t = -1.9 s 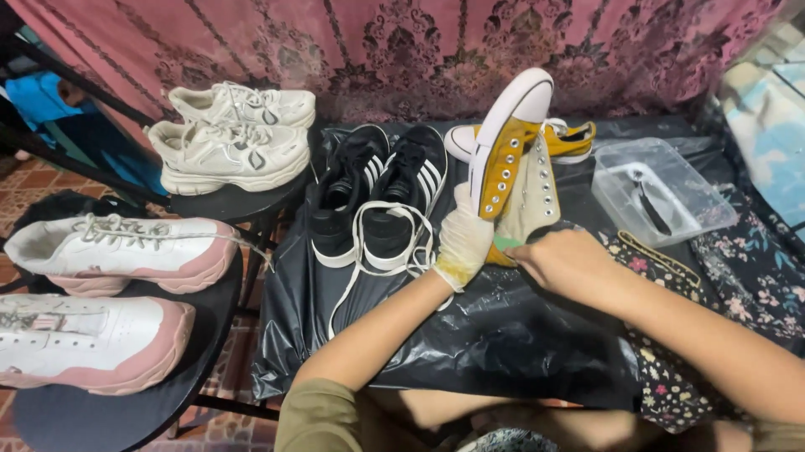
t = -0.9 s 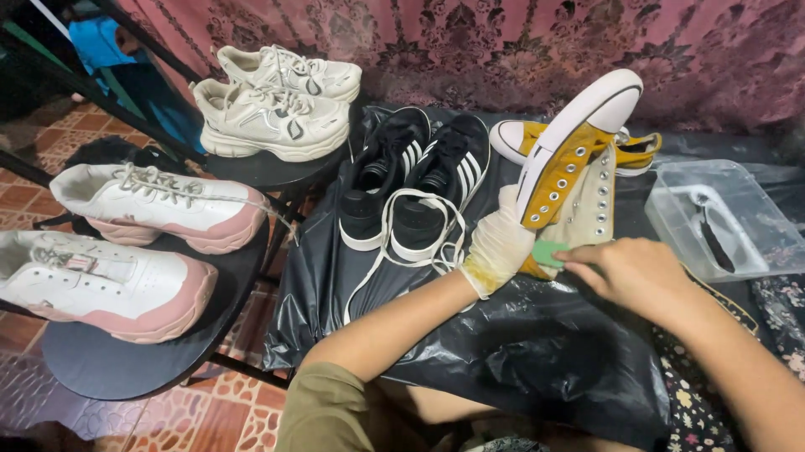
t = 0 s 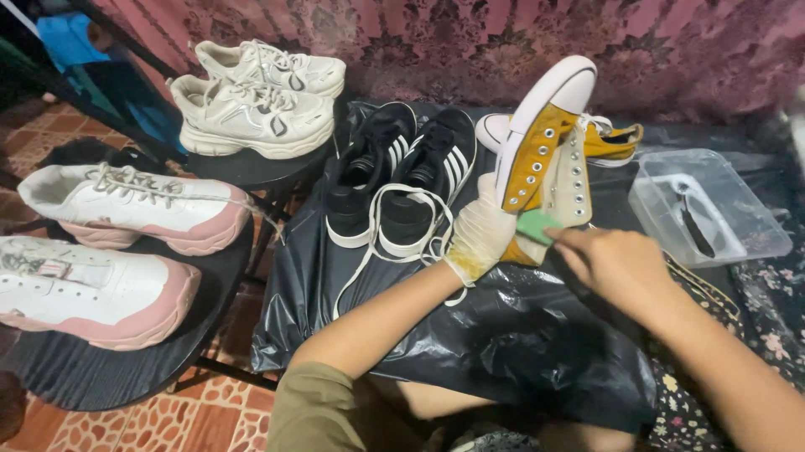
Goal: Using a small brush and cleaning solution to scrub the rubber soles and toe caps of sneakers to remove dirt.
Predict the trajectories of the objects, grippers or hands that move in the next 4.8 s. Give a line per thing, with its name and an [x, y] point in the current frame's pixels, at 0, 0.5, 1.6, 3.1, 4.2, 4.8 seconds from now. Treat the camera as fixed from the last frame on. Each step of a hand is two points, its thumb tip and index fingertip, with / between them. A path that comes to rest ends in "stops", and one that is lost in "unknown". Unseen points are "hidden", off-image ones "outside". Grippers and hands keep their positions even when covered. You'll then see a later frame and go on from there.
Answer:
yellow canvas sneaker without laces: [543, 157] [543, 154] [555, 153] [558, 161] [548, 178] [549, 184]
small green scrub brush: [541, 227] [539, 239] [542, 233] [538, 242] [557, 231] [535, 225]
left hand: [526, 201]/[498, 183] [515, 191]/[499, 183] [525, 196]/[508, 183] [523, 196]/[508, 179] [519, 189]/[503, 180] [499, 188]/[517, 163]
right hand: [558, 252]/[548, 232] [559, 257]/[555, 255] [561, 247]/[554, 241] [554, 258]/[552, 255] [579, 245]/[564, 233] [543, 232]/[533, 221]

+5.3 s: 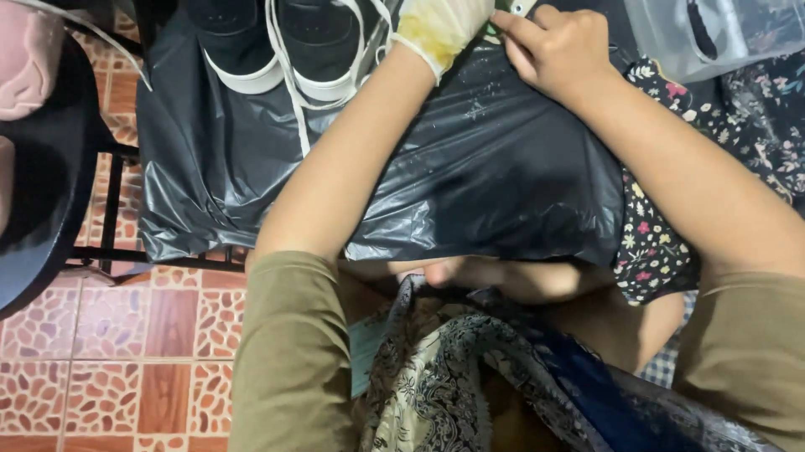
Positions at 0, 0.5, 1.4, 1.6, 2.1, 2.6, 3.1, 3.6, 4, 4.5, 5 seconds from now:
yellow canvas sneaker without laces: outside [510, 5] outside outside outside outside outside outside [494, 22] [504, 48] [501, 52]
small green scrub brush: [496, 28] [485, 67] [525, 38] [481, 92] [479, 77] [531, 8] [470, 81] [483, 65] outside outside outside
right hand: [507, 28]/[496, 14] [492, 78]/[477, 65] [541, 75]/[547, 74] [497, 119]/[495, 114] [492, 97]/[485, 93] [544, 35]/[537, 32] [486, 108]/[480, 100] [502, 84]/[500, 80] outside outside outside

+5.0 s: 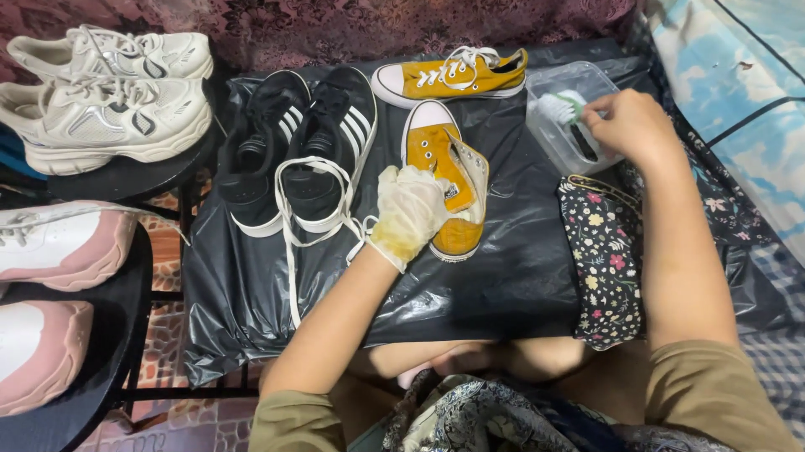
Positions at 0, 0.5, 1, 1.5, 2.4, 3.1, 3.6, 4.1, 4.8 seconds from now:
yellow canvas sneaker without laces: [447, 180] [444, 182] [442, 181] [443, 183] [432, 170] [454, 179] [450, 181] stops
small green scrub brush: [566, 109] [566, 113] [576, 104] [572, 119] [475, 180] [446, 229] [462, 206] [445, 218] [440, 231]
left hand: [443, 193]/[427, 192] [401, 128]/[403, 141] [396, 162]/[396, 164] [444, 156]/[443, 142] [430, 142]/[426, 151] [455, 165]/[448, 171] [476, 167]/[460, 170] [488, 165]/[463, 175] [460, 164]/[447, 171]
right hand: [588, 114]/[582, 114] [589, 122]/[585, 142] [607, 114]/[596, 119] [596, 124]/[586, 126] [510, 204]/[491, 183] [464, 255]/[468, 256] [474, 232]/[477, 235] [463, 252]/[460, 246] [451, 279]/[447, 271]

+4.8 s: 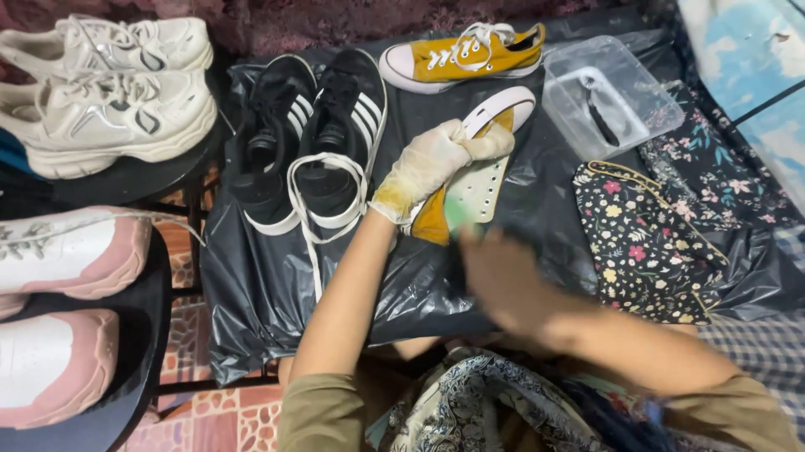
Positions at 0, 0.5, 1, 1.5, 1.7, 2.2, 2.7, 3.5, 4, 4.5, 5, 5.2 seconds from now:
small green scrub brush: [459, 217] [492, 179] [455, 229] [498, 173] [468, 210] [481, 198] [491, 197] [491, 184] [476, 231] [498, 184] [489, 221] [497, 184]
left hand: [485, 150]/[470, 157] [490, 152]/[465, 161] [492, 151]/[469, 158] [484, 152]/[467, 159] [497, 158]/[473, 164] [483, 156]/[467, 159] [505, 157]/[477, 166] [502, 160]/[474, 167] [504, 159]/[474, 166] [491, 156]/[470, 164] [501, 157]/[472, 167] [489, 159]/[470, 164]
right hand: [472, 265]/[466, 257] [498, 187]/[520, 205] [471, 258]/[469, 251] [507, 190]/[508, 187] [491, 232]/[500, 229] [506, 217]/[511, 221] [506, 224]/[518, 226] [493, 206]/[493, 200] [487, 281]/[483, 251] [509, 201]/[508, 192] [497, 271]/[494, 251] [501, 198]/[514, 200]

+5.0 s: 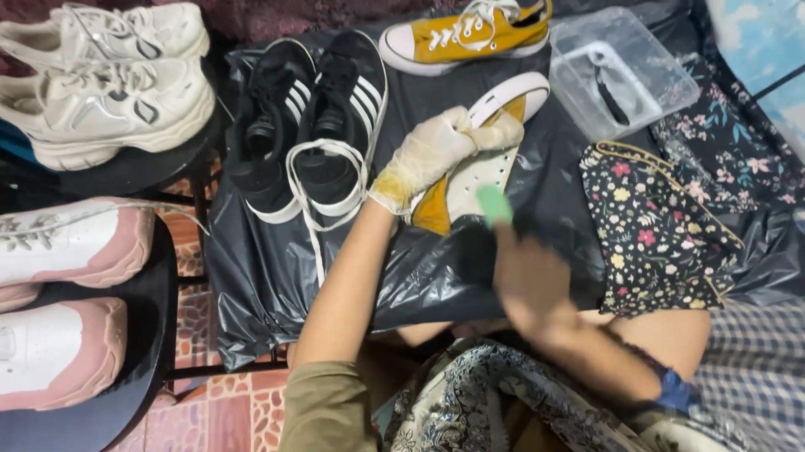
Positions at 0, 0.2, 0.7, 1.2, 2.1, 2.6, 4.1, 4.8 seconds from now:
yellow canvas sneaker without laces: [478, 152] [477, 152] [477, 152] [476, 154] [476, 154] [476, 156] [484, 147] [483, 168]
small green scrub brush: [494, 205] [502, 166] [490, 195] [460, 207] [458, 229] [507, 167] [530, 150] [515, 187]
left hand: [505, 138]/[475, 149] [492, 140]/[473, 146] [495, 136]/[471, 145] [502, 146]/[476, 153] [487, 140]/[462, 147] [497, 145]/[468, 150] [467, 116]/[469, 106] [444, 157]/[438, 168]
right hand: [503, 256]/[499, 236] [506, 181]/[520, 183] [498, 228]/[512, 245] [479, 236]/[483, 241] [475, 252]/[479, 252] [510, 181]/[529, 189] [555, 176]/[545, 160] [541, 204]/[538, 193]

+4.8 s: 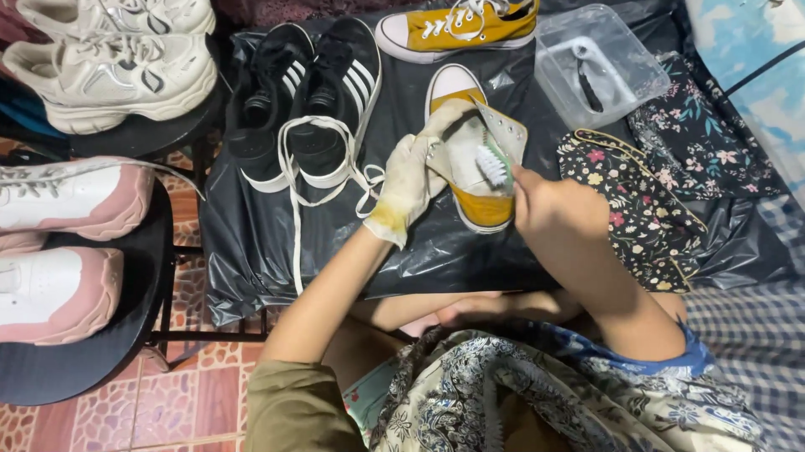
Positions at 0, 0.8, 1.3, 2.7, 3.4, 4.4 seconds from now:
small green scrub brush: [496, 164] [455, 189] [445, 155] [435, 162] [441, 195] [442, 152]
left hand: [434, 138]/[428, 149] [434, 157]/[433, 170] [445, 165]/[439, 158] [439, 183]/[433, 167] [439, 175]/[431, 155] [438, 186]/[428, 170]
right hand: [518, 180]/[517, 170] [451, 244]/[456, 202] [462, 186]/[454, 169] [450, 206]/[438, 175] [463, 259]/[446, 217] [464, 190]/[450, 166]

